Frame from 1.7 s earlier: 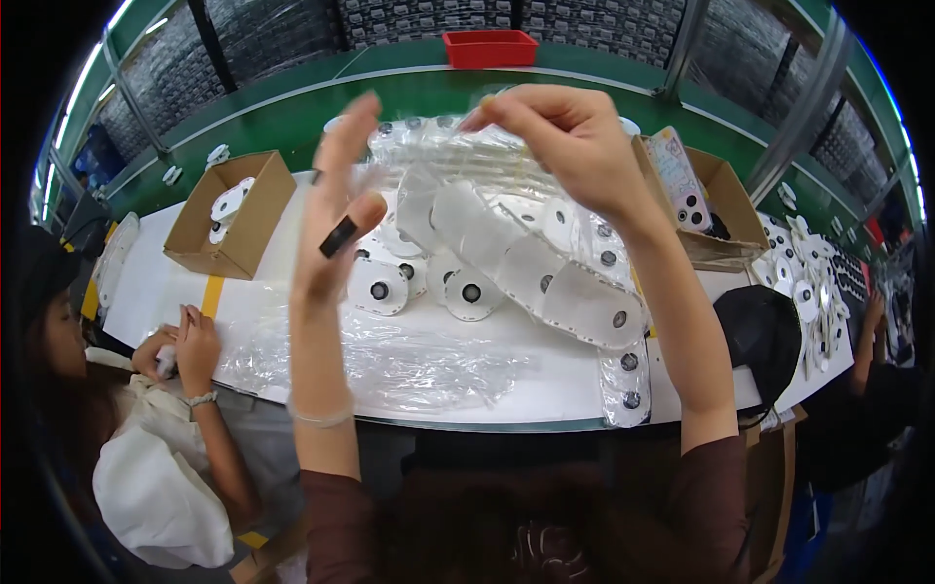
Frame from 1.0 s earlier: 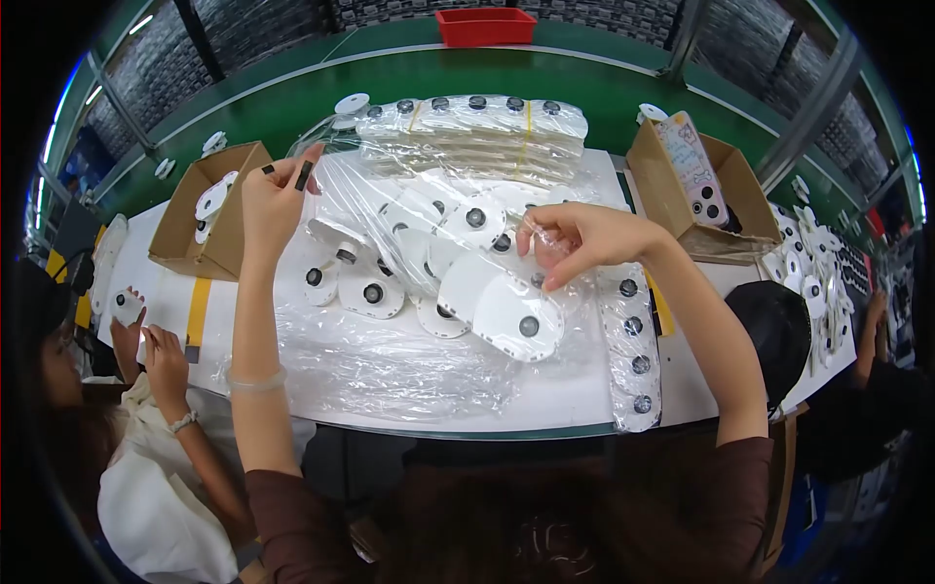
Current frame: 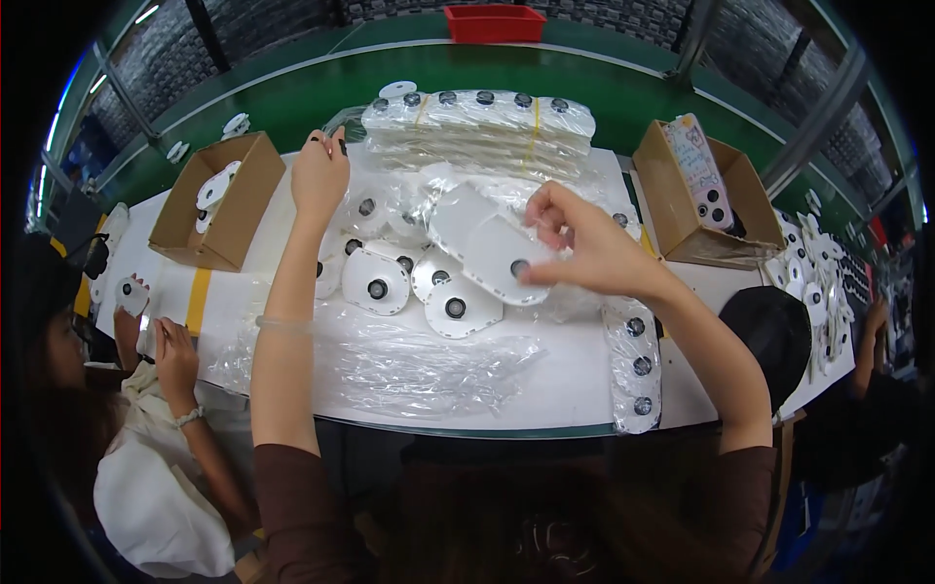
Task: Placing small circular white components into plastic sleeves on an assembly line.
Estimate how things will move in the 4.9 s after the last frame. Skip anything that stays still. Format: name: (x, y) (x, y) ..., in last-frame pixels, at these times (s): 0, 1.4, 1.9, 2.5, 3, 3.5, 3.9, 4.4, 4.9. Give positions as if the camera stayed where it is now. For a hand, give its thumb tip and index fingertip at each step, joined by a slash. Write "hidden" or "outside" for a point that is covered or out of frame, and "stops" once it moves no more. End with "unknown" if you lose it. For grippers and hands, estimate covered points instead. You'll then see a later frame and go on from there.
clear plastic sleeve of white parts: (446, 226) (458, 204) (458, 201) (470, 182) (476, 173) (409, 276) (382, 355) (365, 356) hidden
left hand: (341, 132)/(328, 160) (322, 143)/(330, 163) (296, 145)/(310, 159) (316, 142)/(329, 148) (321, 132)/(339, 121) (174, 199)/(192, 197) (253, 334)/(248, 313) (298, 397)/(286, 324) outside
right hand: (524, 281)/(532, 225) (578, 237)/(576, 212) (588, 188)/(580, 209) (594, 188)/(599, 168) (598, 180)/(599, 201) (606, 301)/(589, 262) (523, 381)/(499, 367) (511, 383)/(504, 370) (584, 302)/(578, 269)

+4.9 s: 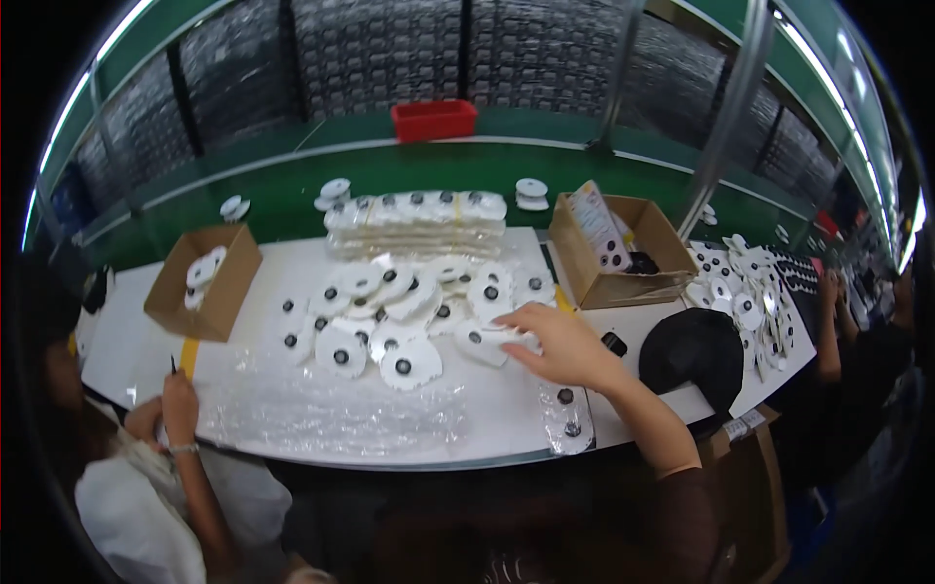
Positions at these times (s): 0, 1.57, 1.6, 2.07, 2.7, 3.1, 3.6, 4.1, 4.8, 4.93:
clear plastic sleeve of white parts: (555, 365) (415, 368) (416, 360) (394, 417) (412, 403) (345, 344) (280, 348) (283, 357) (478, 385) (488, 409)
left hand: outside (398, 346)/(442, 352) (399, 349)/(445, 357) (434, 369)/(457, 365) (440, 388)/(438, 346) (334, 292)/(380, 298) (232, 288)/(285, 269) (234, 284)/(297, 268) (478, 431)/(488, 409) (480, 452)/(500, 433)
right hand: (507, 353)/(500, 327) (453, 334)/(440, 308) (457, 299)/(448, 274) (449, 320)/(427, 307) (466, 307)/(453, 305) (450, 327)/(437, 283) (408, 443)/(396, 423) (513, 520)/(491, 518) (579, 233)/(537, 191) (542, 274)/(485, 247)

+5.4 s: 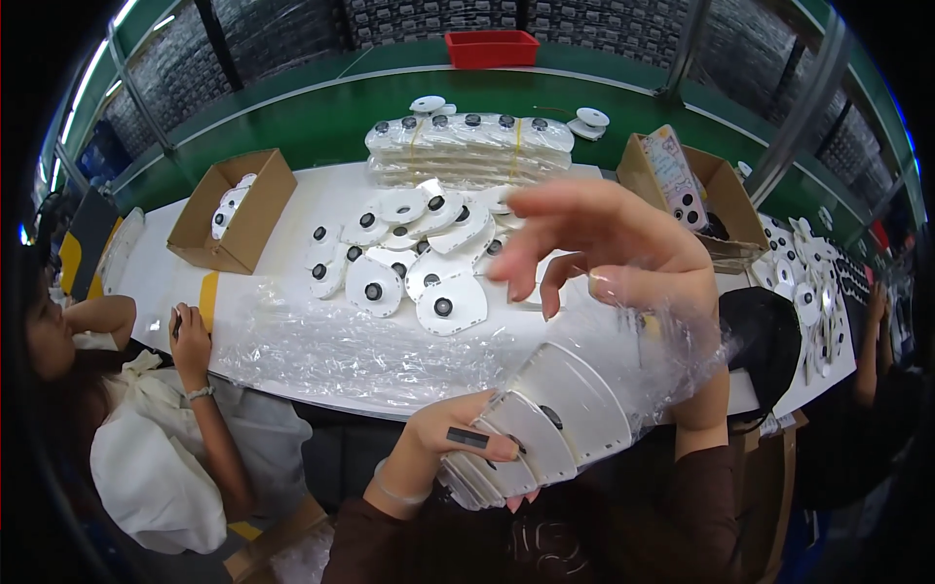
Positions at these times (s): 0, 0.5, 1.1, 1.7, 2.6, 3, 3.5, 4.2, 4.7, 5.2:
clear plastic sleeve of white parts: (562, 409) (552, 418) (427, 373) (460, 349) (444, 362) (441, 319) (543, 268) (476, 256) (462, 241) (449, 233)
left hand: (495, 444)/(544, 421) (515, 433)/(549, 399) (395, 283)/(436, 226) (365, 276)/(380, 274) (381, 215)/(405, 227) (341, 204)/(337, 183) (436, 232)/(529, 202) (454, 230)/(473, 217) (429, 167)/(427, 199) (410, 159)/(404, 182)
right hand: (596, 287)/(514, 218) (619, 324)/(601, 324) (487, 269)/(493, 259) (552, 179)/(555, 183) (477, 387)/(473, 364) (514, 361)/(520, 354) (580, 295)/(594, 285) (514, 332)/(535, 305) (508, 379)/(536, 368) (518, 381)/(537, 363)

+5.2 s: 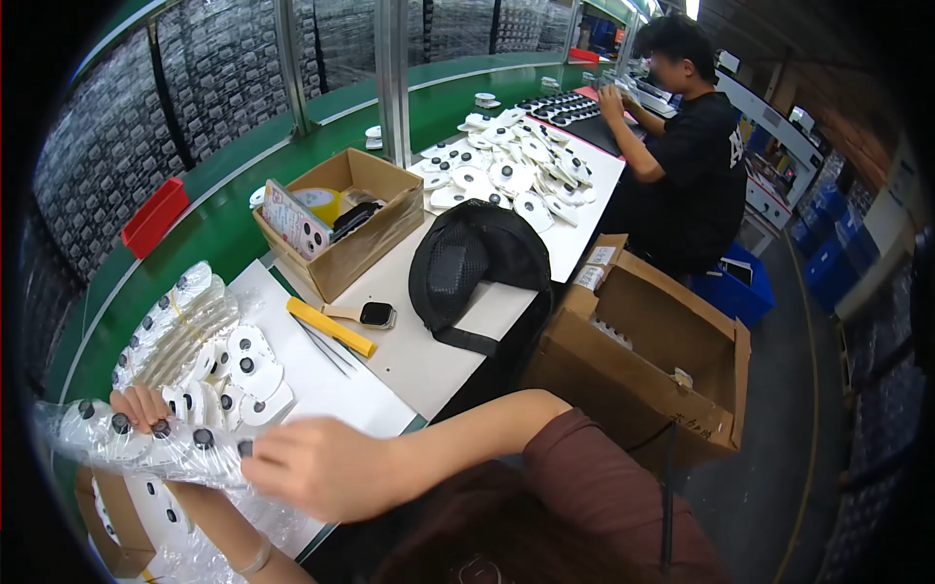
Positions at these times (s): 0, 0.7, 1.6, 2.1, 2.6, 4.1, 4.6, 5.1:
clear plastic sleeve of white parts: (164, 442) (181, 450) (207, 447) (207, 444) (190, 474) (175, 439) (187, 433) (184, 437)
left hand: (121, 409)/(135, 423) (123, 424)/(128, 435) (125, 453)/(128, 433) (162, 456)/(145, 445) (117, 475)/(107, 472) (88, 430)/(81, 415) (102, 442)/(108, 424) (93, 427)/(97, 389)
right hand: (275, 498)/(268, 478) (288, 510)/(269, 493) (248, 330)/(262, 293) (129, 387)/(146, 385) (112, 407)/(112, 393) (102, 377)/(108, 359) (108, 330)/(122, 328) (104, 327)/(115, 322)

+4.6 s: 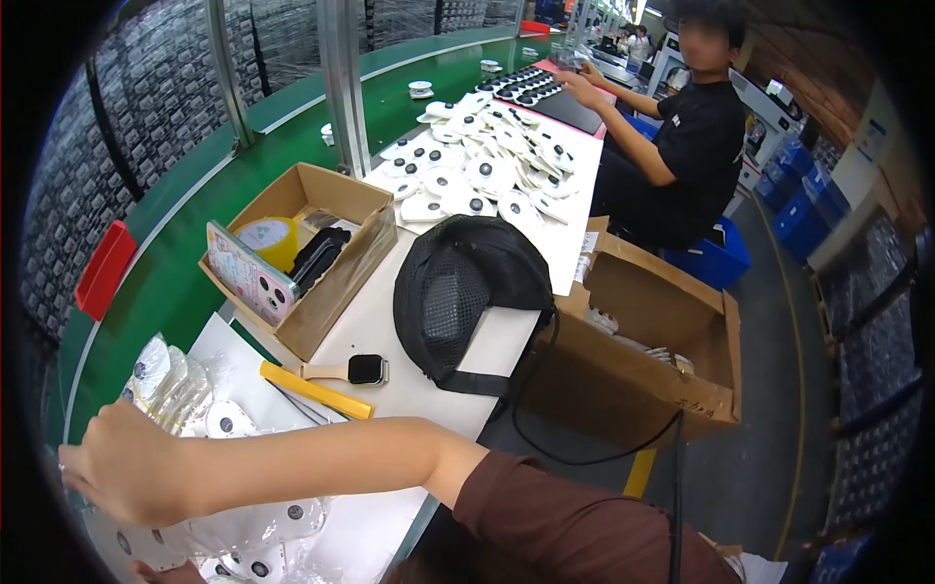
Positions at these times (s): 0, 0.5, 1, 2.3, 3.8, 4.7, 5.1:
clear plastic sleeve of white parts: (197, 533) (197, 540) (171, 513) (192, 497) (187, 488) (181, 485) (191, 480)
right hand: (87, 480)/(98, 468) (83, 481)/(90, 468) (152, 496)/(129, 443) (159, 455)/(166, 439) (223, 468)/(226, 433) (194, 441)/(198, 435) (195, 402)/(198, 397)

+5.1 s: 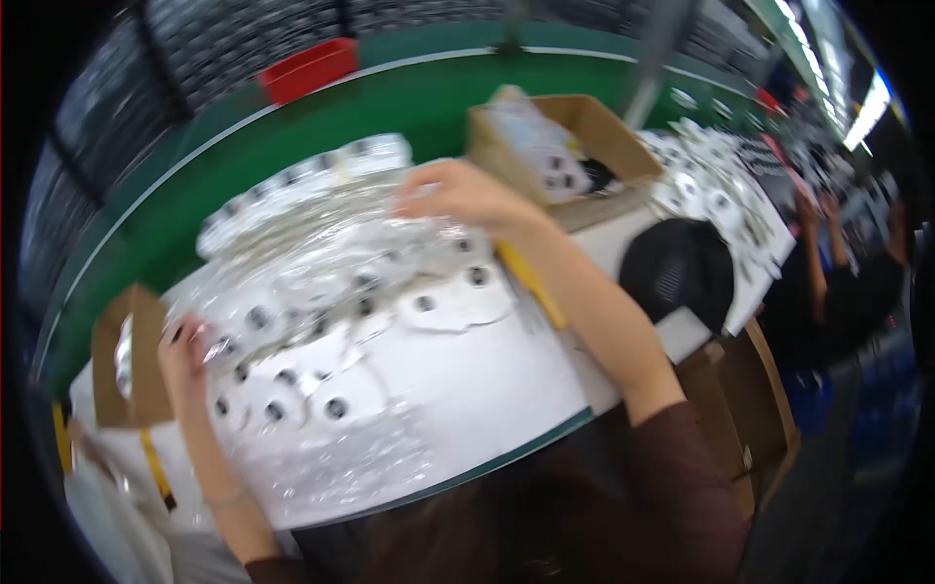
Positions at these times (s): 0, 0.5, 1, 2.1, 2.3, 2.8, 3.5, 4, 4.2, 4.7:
clear plastic sleeve of white parts: (314, 277) (290, 269) (277, 453) hidden hidden hidden hidden hidden hidden hidden
pile of empty clear plastic sleeves: (336, 464) (336, 464) (336, 464) (271, 431) (207, 418) (215, 367) outside outside outside hidden
left hand: (187, 318)/(190, 314) (162, 294)/(174, 301) (132, 457)/(143, 461) (255, 510)/(223, 471) (244, 500)/(215, 460) (231, 430)/(215, 396) (244, 474)/(230, 457) outside outside (281, 462)/(209, 410)
right hand: (403, 210)/(401, 209) (421, 163)/(408, 170) (418, 389)/(392, 378) (324, 451)/(313, 439) (294, 433)/(273, 422) (351, 483)/(322, 464) (401, 510)/(397, 511) (409, 511)/(405, 509) (407, 501)/(404, 500) (485, 467)/(466, 463)

